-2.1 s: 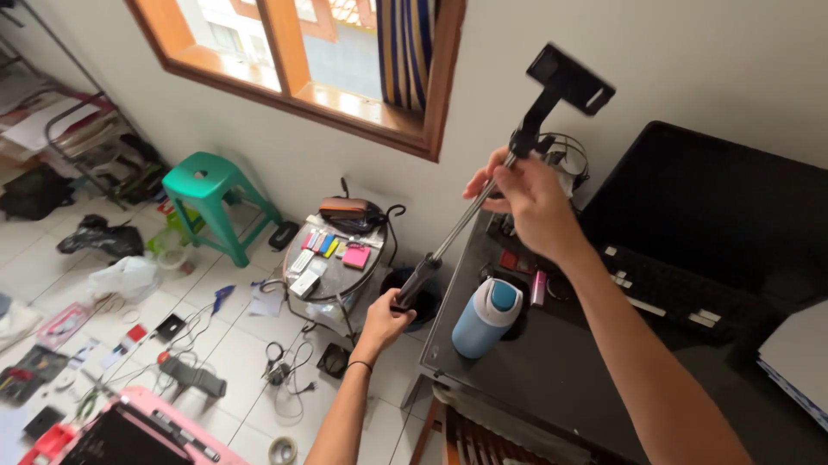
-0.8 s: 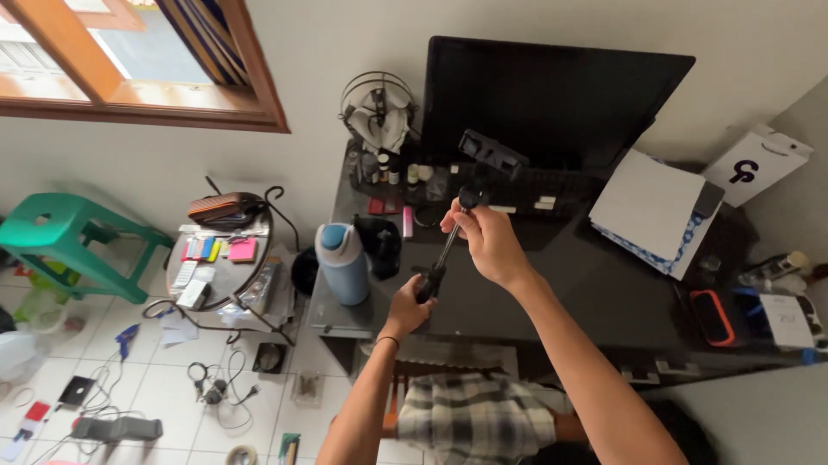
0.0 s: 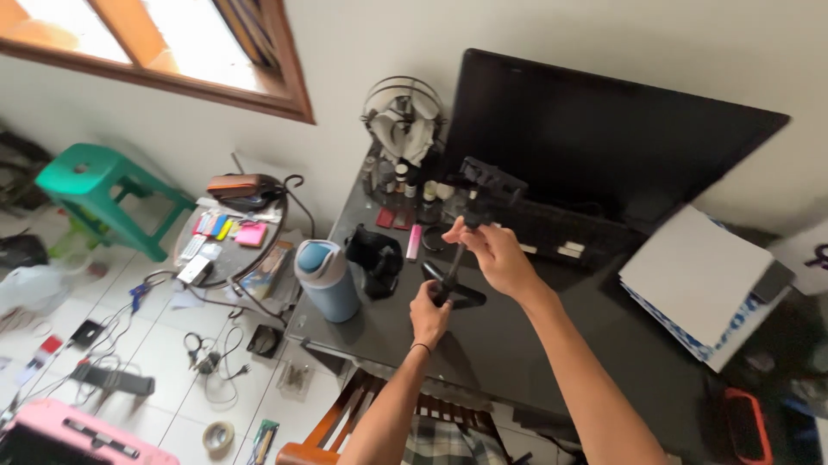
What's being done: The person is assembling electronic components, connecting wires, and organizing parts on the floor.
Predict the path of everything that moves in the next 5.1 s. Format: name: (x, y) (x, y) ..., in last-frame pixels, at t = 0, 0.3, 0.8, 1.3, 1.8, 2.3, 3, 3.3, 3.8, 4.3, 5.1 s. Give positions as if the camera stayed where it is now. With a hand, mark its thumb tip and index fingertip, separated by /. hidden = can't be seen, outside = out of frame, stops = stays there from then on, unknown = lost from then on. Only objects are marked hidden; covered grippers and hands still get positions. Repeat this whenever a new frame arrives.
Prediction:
left hand: (450, 300)/(437, 283) (447, 306)/(435, 288) (401, 329)/(401, 328) outside outside outside outside outside outside outside outside/(11, 395)
right hand: (462, 233)/(455, 233) (456, 251)/(456, 246) (435, 311)/(434, 312) outside outside outside outside outside outside outside (1, 391)/(21, 384)

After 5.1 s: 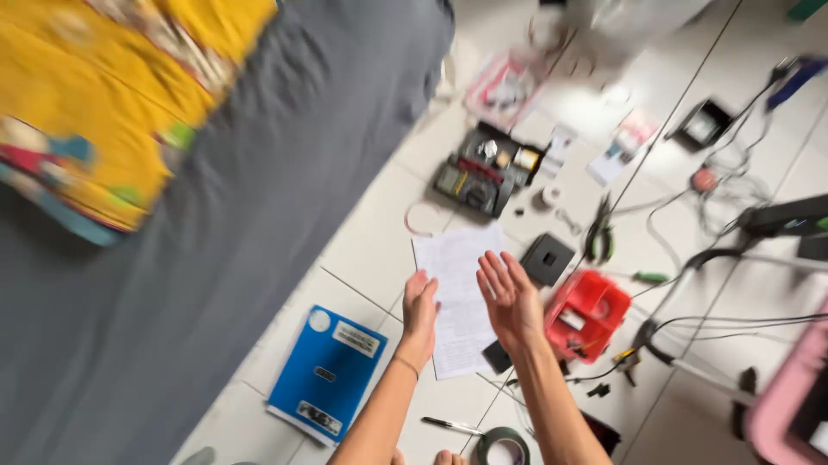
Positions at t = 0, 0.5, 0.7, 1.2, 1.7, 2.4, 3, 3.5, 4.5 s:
handwritten sheet of paper: (462, 297) (465, 261) (457, 238) (425, 199) (449, 228) (422, 242) (424, 249) (421, 248) (424, 226)
left hand: (432, 281)/(424, 271) (451, 251)/(442, 242) (432, 227)/(427, 237) (386, 211)/(385, 212) (408, 262)/(426, 242) (380, 237)/(369, 210) (371, 230)/(374, 215) (367, 226)/(368, 213) (365, 208)/(355, 189)
right hand: (513, 264)/(502, 253) (457, 266)/(478, 240) (467, 284)/(475, 258) (478, 251)/(487, 238) (461, 256)/(463, 239) (464, 247)/(467, 241) (468, 247)/(467, 246) (474, 246)/(480, 238) (434, 262)/(435, 263)

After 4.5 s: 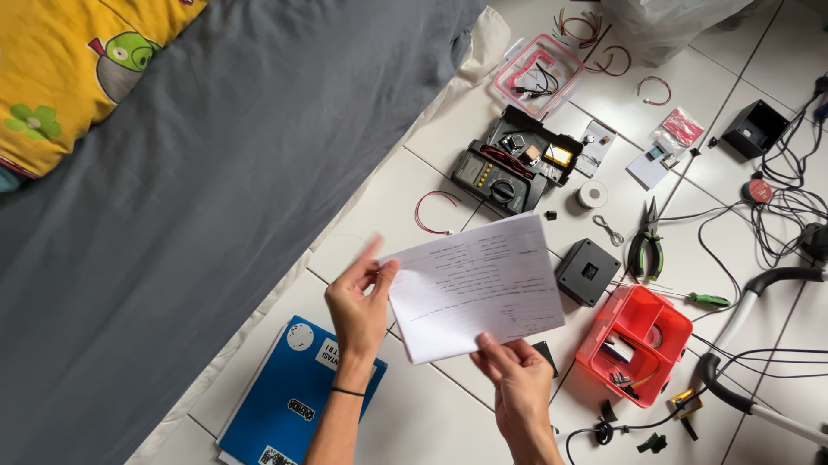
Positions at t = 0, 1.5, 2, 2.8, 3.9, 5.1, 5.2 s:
handwritten sheet of paper: (472, 287) (464, 272) (518, 315) (490, 333) (481, 322) (472, 341) (472, 338)
blue ring binder: (295, 400) (295, 400) (295, 400) (434, 338) (466, 394) (468, 375) (466, 371)
left hand: (396, 265)/(380, 239) (393, 321)/(397, 321) (385, 320)/(353, 300) (408, 314)/(372, 283) (438, 379)/(361, 351) (422, 338)/(387, 288) (426, 337)/(387, 281)
right hand: (489, 338)/(487, 339) (536, 322)/(535, 321) (558, 333)/(563, 326) (534, 354)/(525, 348) (528, 336)/(521, 319) (510, 343)/(509, 325) (509, 342)/(512, 328)

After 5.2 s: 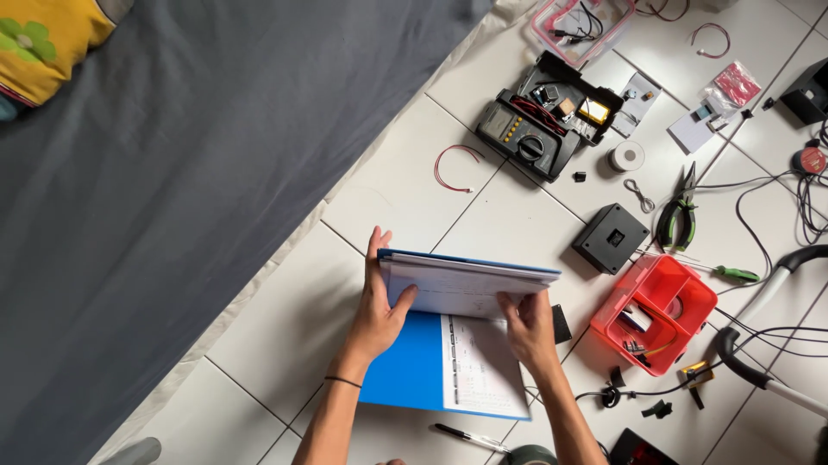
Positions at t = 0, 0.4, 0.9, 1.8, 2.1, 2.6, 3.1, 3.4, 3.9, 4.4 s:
handwritten sheet of paper: (462, 291) (455, 278) (458, 263) (455, 241) (450, 245) (451, 244) (454, 251) (452, 264) (454, 263) (452, 255)
blue ring binder: (453, 323) (443, 321) (441, 316) (438, 308) (442, 305) (441, 295) stops
left hand: (413, 288)/(373, 229) (400, 302)/(373, 239) (403, 291)/(368, 229) (406, 286)/(410, 251) (398, 275)/(372, 222) (399, 264)/(371, 225) (396, 262)/(371, 226) (396, 266)/(377, 235) (396, 265)/(369, 222) (395, 267)/(375, 234)
right hand: (501, 296)/(506, 282) (485, 297)/(510, 279) (477, 301)/(509, 266) (479, 301)/(527, 248) (483, 302)/(531, 250) (492, 285)/(527, 239) (494, 275)/(527, 249) (494, 269)/(504, 257) (474, 290)/(521, 240) (486, 276)/(497, 257)

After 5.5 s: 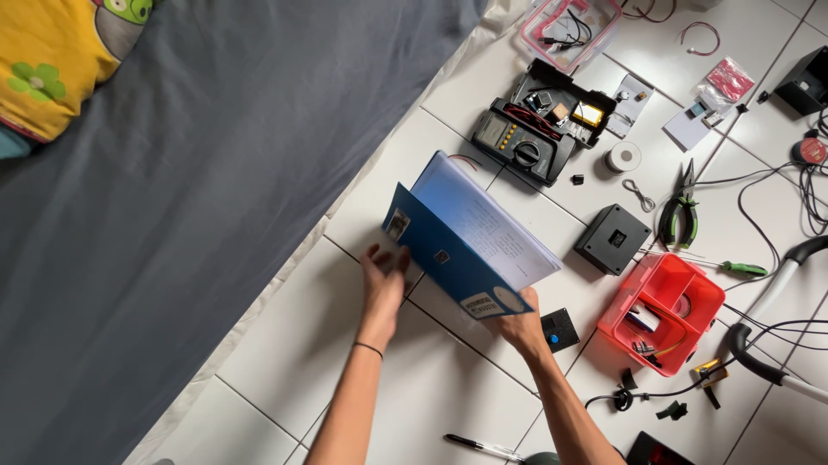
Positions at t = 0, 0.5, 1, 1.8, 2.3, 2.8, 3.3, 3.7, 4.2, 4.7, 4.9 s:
blue ring binder: (459, 252) (402, 273) (397, 279) (380, 240) stops
roll of dark tape: (541, 460) (541, 460) (541, 460) (541, 460) (589, 461) (670, 291) (699, 291) (719, 297) (734, 258) (766, 270) (776, 276)
left hand: (409, 252)/(383, 240) (377, 268)/(353, 252) (390, 284)/(365, 232) (557, 387)/(555, 357) (553, 427)/(554, 419) (637, 269)/(626, 259) (635, 248)/(648, 253) (660, 268)/(656, 258) (678, 271)/(660, 224) (715, 264)/(703, 230) (730, 265)/(717, 231)
right hand: (489, 301)/(490, 301) (483, 314)/(471, 274) (435, 312)/(445, 315) (587, 365)/(591, 359) (607, 374)/(604, 368) (665, 301)/(662, 284) (713, 309)/(700, 295) (739, 328)/(738, 308) (737, 294)/(733, 278) (763, 301)/(776, 281) (766, 304)/(777, 286)

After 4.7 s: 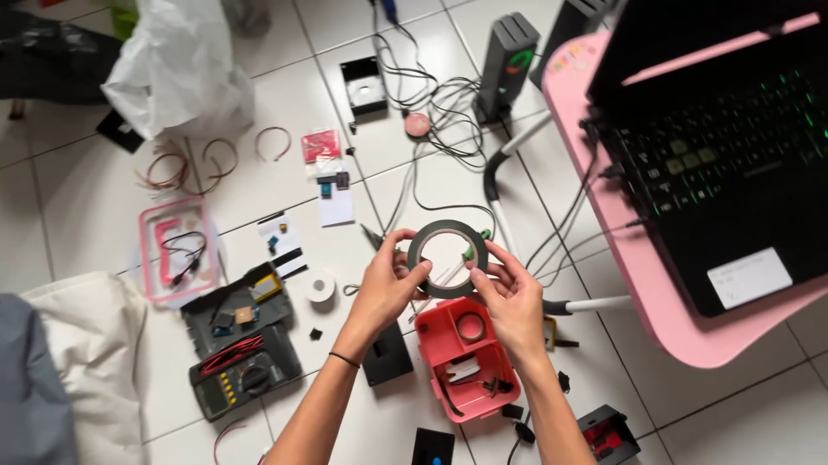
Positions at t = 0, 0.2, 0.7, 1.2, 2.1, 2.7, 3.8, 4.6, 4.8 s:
roll of dark tape: (448, 258) (455, 258) (437, 260) (370, 311) (328, 376) hidden hidden hidden hidden
small red wire loop: (272, 143) (272, 143) (272, 143) (272, 143) (272, 143) (272, 143) (274, 133) (262, 127) (302, 136)
left hand: (432, 265)/(419, 237) (435, 264)/(419, 238) (415, 275)/(405, 250) (218, 253)/(220, 240) (218, 228)/(169, 177) (161, 233)/(160, 211) (242, 72)/(171, 1) (249, 125)/(251, 124) (259, 120)/(260, 125)
right hand: (475, 271)/(484, 241) (482, 269)/(490, 241) (468, 265)/(471, 242) (396, 293)/(387, 268) (345, 250)/(338, 242) (344, 123)/(340, 101) (325, 164)/(322, 158) (338, 146)/(332, 144) (381, 166)/(375, 158)

